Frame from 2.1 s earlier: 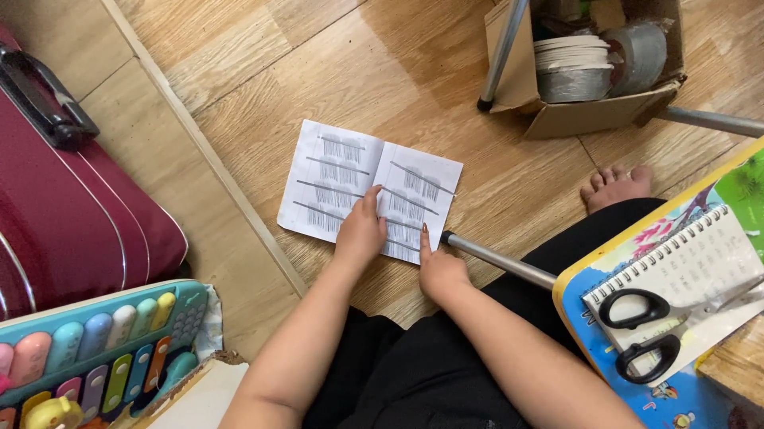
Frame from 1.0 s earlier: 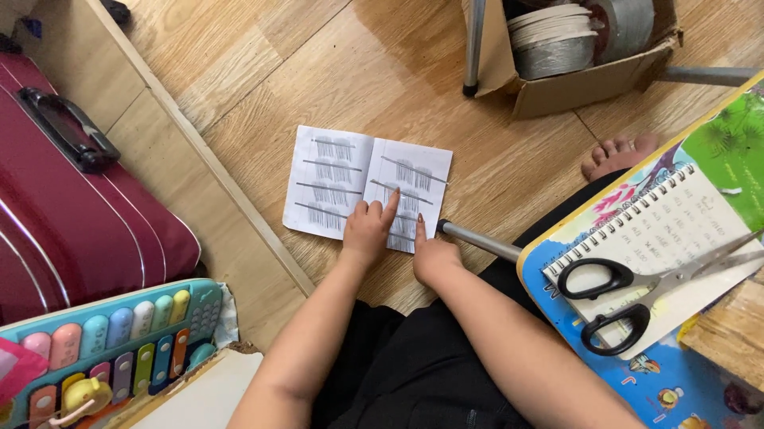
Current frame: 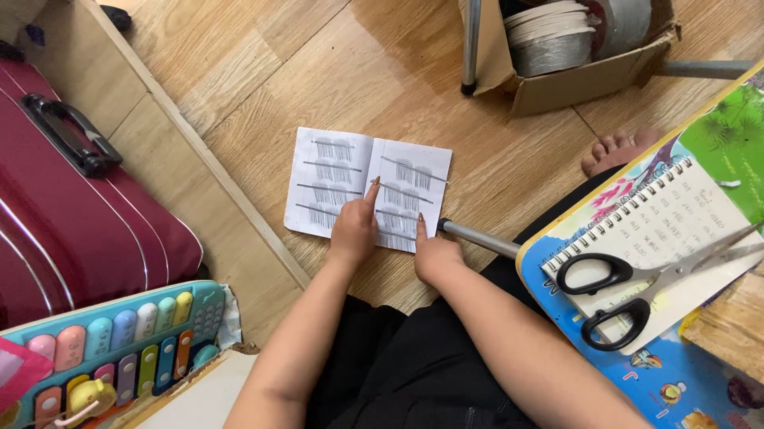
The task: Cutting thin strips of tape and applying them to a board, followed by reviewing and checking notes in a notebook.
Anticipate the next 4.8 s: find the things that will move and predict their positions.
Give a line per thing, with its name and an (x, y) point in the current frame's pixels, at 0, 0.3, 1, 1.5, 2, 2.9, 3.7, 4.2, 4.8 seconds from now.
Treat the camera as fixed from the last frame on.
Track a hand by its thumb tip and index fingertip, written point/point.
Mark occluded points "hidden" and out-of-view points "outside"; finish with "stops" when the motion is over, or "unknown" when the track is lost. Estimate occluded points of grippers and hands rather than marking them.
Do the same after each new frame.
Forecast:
left hand: (367, 214)/(376, 185) (372, 216)/(394, 187) (392, 206)/(416, 181) (368, 210)/(359, 159) (376, 213)/(367, 166) (414, 218)/(411, 217) (417, 229)/(416, 234) stops

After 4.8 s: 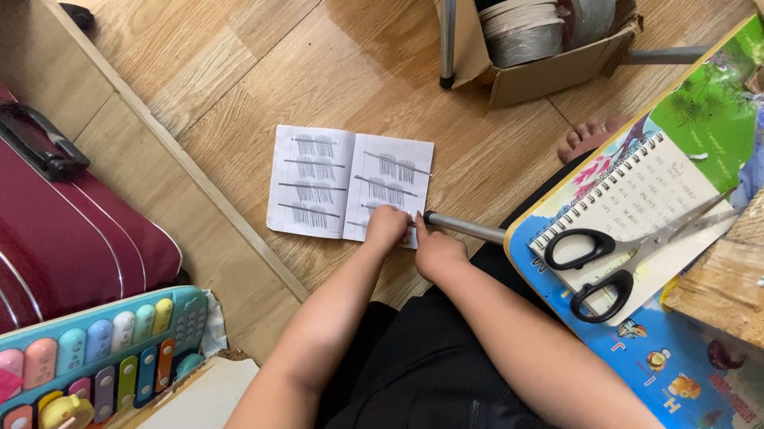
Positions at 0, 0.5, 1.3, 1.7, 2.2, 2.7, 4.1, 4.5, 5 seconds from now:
left hand: (407, 220)/(408, 227) (409, 221)/(408, 225) (404, 215)/(389, 236) (364, 201)/(363, 182) (401, 178)/(380, 153) (430, 191)/(436, 170) (411, 245)/(411, 232) (319, 206)/(311, 190) (370, 208)/(379, 178)
right hand: (428, 247)/(422, 219) (430, 243)/(421, 216) (429, 240)/(419, 212) (430, 245)/(418, 216) (436, 243)/(428, 211) (432, 240)/(428, 213) (416, 232)/(430, 223) (419, 252)/(414, 235) (424, 254)/(416, 229)

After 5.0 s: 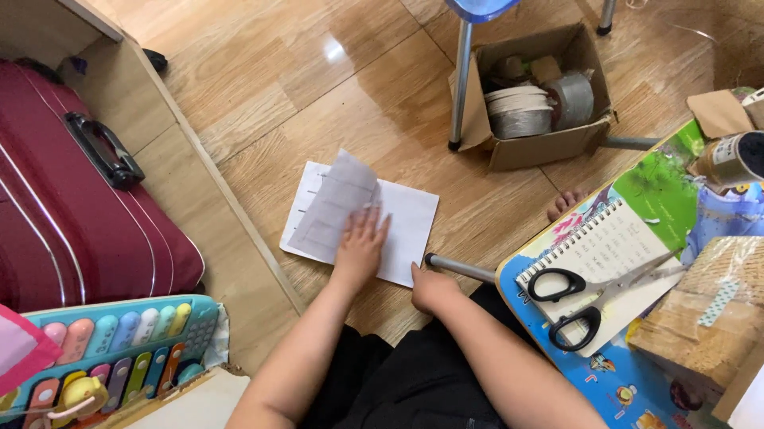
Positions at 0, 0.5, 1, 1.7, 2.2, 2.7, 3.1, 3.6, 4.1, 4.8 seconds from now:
left hand: (378, 243)/(390, 217) (362, 231)/(344, 206) (317, 217)/(283, 205) (304, 207)/(294, 212) (300, 212)/(293, 215) (339, 213)/(344, 196) (347, 229)/(355, 210) (335, 226)/(329, 191) (349, 233)/(370, 206) (379, 271)/(392, 239)
right hand: (423, 290)/(417, 267) (423, 293)/(415, 268) (417, 294)/(412, 267) (414, 291)/(410, 264) (410, 289)/(408, 263) (400, 227)/(398, 239) (387, 255)/(396, 236) (396, 232)/(389, 225) (398, 309)/(405, 275) (418, 342)/(429, 323)

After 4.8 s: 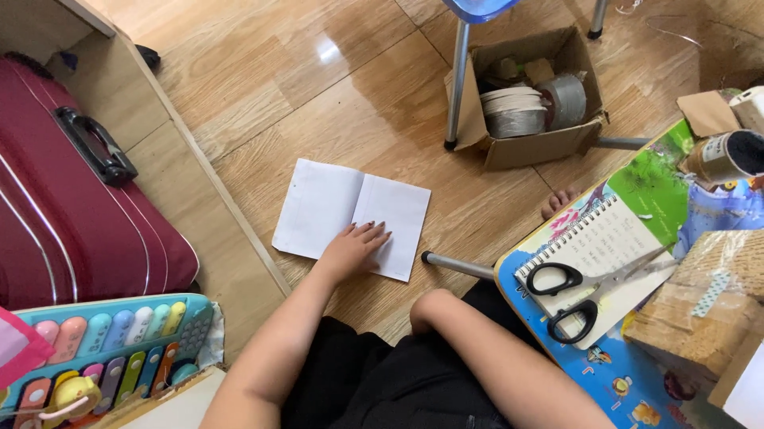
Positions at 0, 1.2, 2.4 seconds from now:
left hand: (375, 267)/(388, 236) (294, 227)/(290, 197) (357, 206)/(363, 186)
right hand: (413, 338)/(424, 320) (397, 313)/(412, 293) (408, 318)/(417, 300)

